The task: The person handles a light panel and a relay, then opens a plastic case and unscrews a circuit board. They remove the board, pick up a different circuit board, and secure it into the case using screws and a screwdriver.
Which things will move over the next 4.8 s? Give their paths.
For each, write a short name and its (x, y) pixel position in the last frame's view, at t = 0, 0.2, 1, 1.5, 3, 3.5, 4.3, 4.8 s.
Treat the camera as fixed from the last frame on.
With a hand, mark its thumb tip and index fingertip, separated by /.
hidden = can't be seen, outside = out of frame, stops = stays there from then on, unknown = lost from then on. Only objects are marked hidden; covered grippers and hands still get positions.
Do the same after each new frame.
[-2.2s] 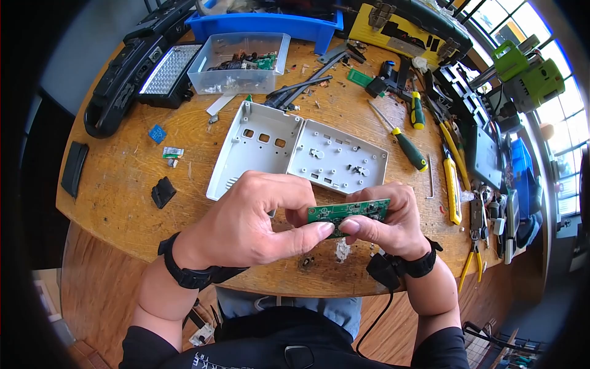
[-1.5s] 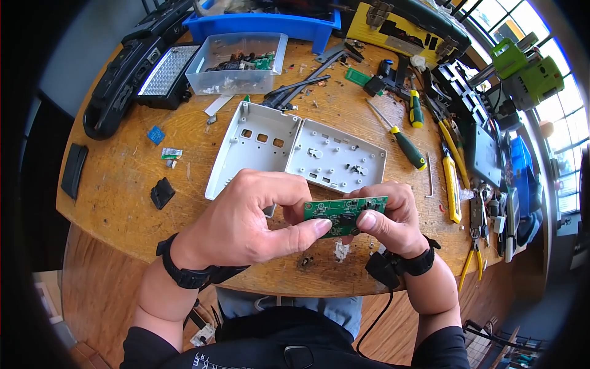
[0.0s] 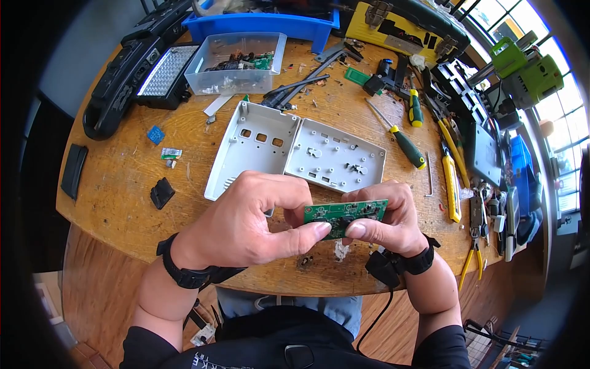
green circuit board with push buttons: (345, 219) (345, 219) (344, 214) (344, 214) (327, 171) (311, 144) (328, 159) (329, 160)
left hand: (322, 232)/(303, 231) (322, 237)/(304, 231) (320, 228)/(298, 227) (325, 223)/(298, 225) (309, 174)/(303, 185) (284, 143)/(288, 161) (293, 165)/(299, 176) unknown
right hand: (343, 228)/(341, 227) (340, 230)/(340, 229) (352, 220)/(345, 226) (345, 218)/(345, 225) (372, 174)/(346, 199) (449, 134)/(447, 138) (437, 159)/(439, 159) (435, 155)/(440, 152)

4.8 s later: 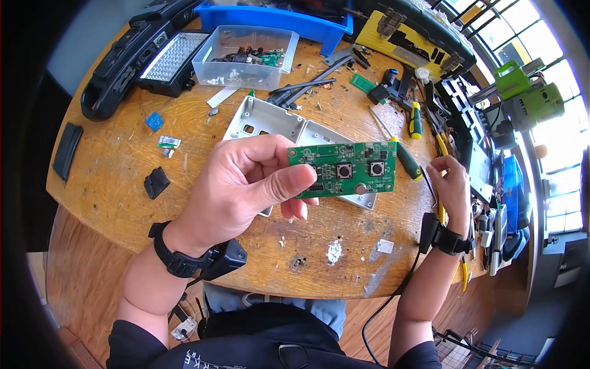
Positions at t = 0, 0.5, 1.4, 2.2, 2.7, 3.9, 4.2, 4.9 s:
green circuit board with push buttons: (341, 168) (342, 169) (341, 169) (342, 167) (319, 129) (347, 163) (354, 181) (360, 198)
metal hex key: (430, 187) (428, 178) (424, 155) (433, 143) (392, 149) (380, 171) (392, 155) (399, 165)
right hand: (431, 168)/(436, 166) (428, 178)/(433, 177) (433, 149)/(433, 139) (422, 152)/(419, 143) (412, 173)/(411, 157) (384, 191)/(375, 186) (394, 201)/(386, 195) (390, 211)/(380, 207)

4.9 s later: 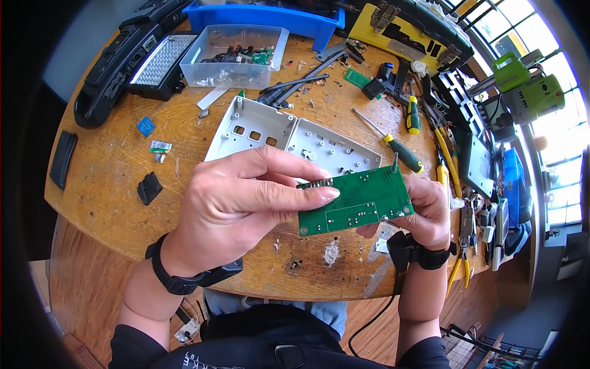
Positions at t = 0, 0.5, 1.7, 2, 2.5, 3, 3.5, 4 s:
green circuit board with push buttons: (354, 200) (356, 216) (337, 216) (328, 184) (320, 189) (328, 219) (345, 212) (348, 212)
metal hex key: (395, 163) (392, 175) (368, 196) (373, 179) (366, 151) (360, 150) (351, 188) (349, 194)
left hand: (300, 209)/(331, 199) (302, 217)/(332, 206) (317, 249)/(332, 195) (320, 231)/(324, 165) (314, 190)/(322, 217) (329, 226)/(338, 213) (324, 225)/(336, 198) (321, 222)/(331, 206)
right hand: (386, 212)/(376, 207) (388, 215)/(385, 205) (378, 221)/(379, 217) (385, 204)/(383, 201) (407, 169)/(387, 163) (384, 219)/(364, 193) (365, 223)/(380, 221) (354, 229)/(362, 217)

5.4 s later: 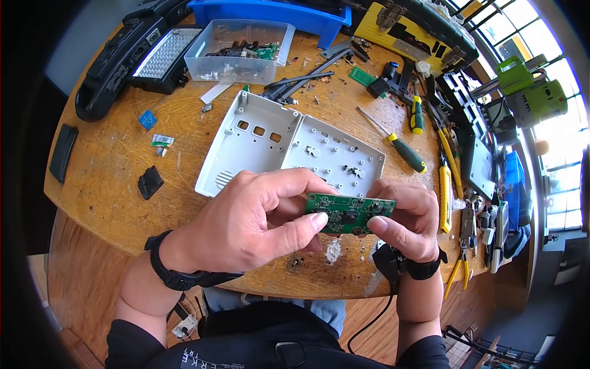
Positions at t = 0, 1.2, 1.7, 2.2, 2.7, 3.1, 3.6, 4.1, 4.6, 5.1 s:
green circuit board with push buttons: (349, 214) (329, 149) (338, 193) (342, 187) (384, 142) (386, 142) (373, 161) (328, 198) (299, 225) (295, 225)
white case half with three button holes and speaker grille: (250, 146) (250, 146) (250, 146) (250, 146) (248, 149) (225, 166) (269, 253) (301, 259) (296, 251) (295, 250)
long screwdriver with green and yellow handle: (397, 143) (396, 142) (402, 129) stops
left hand: (320, 220)/(330, 206) (303, 164)/(316, 140) (306, 207)/(330, 185) (288, 180)/(306, 157) (221, 151)/(207, 142) (190, 182)/(181, 182) (232, 260)/(221, 268) (256, 234)/(237, 240) (276, 189)/(278, 178) (277, 203)/(281, 188)
right hand: (369, 227)/(371, 222) (404, 144)/(397, 159) (376, 212)/(361, 176) (358, 219)/(356, 185) (403, 174)/(382, 162) (405, 175)/(384, 167) (389, 203)/(374, 171) (345, 223)/(356, 188) (319, 242)/(318, 210) (317, 242)/(315, 208)

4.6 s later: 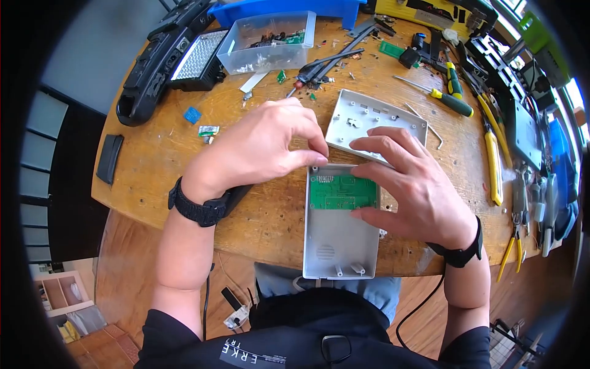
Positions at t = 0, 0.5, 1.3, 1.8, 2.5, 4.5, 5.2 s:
left hand: (318, 157)/(319, 147) (321, 172)/(323, 158) unknown

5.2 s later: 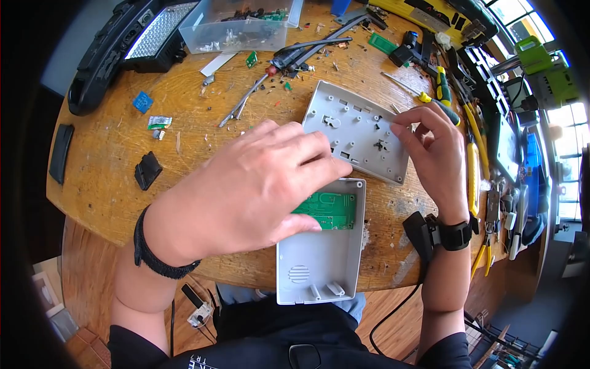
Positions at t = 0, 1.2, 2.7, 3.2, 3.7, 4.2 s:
tiny black screw: hidden (382, 129) (287, 226) (287, 224) (287, 224) hidden
left hand: (307, 220)/(340, 170) (299, 129)/(303, 93) (293, 112)/(288, 93) (291, 130)/(289, 109) (291, 136)/(298, 113) (287, 126)/(289, 104)
right hand: (398, 129)/(402, 122) (390, 137)/(393, 132) (307, 236)/(297, 225) (362, 207)/(360, 199) (456, 113)/(458, 115) (429, 138)/(434, 136)

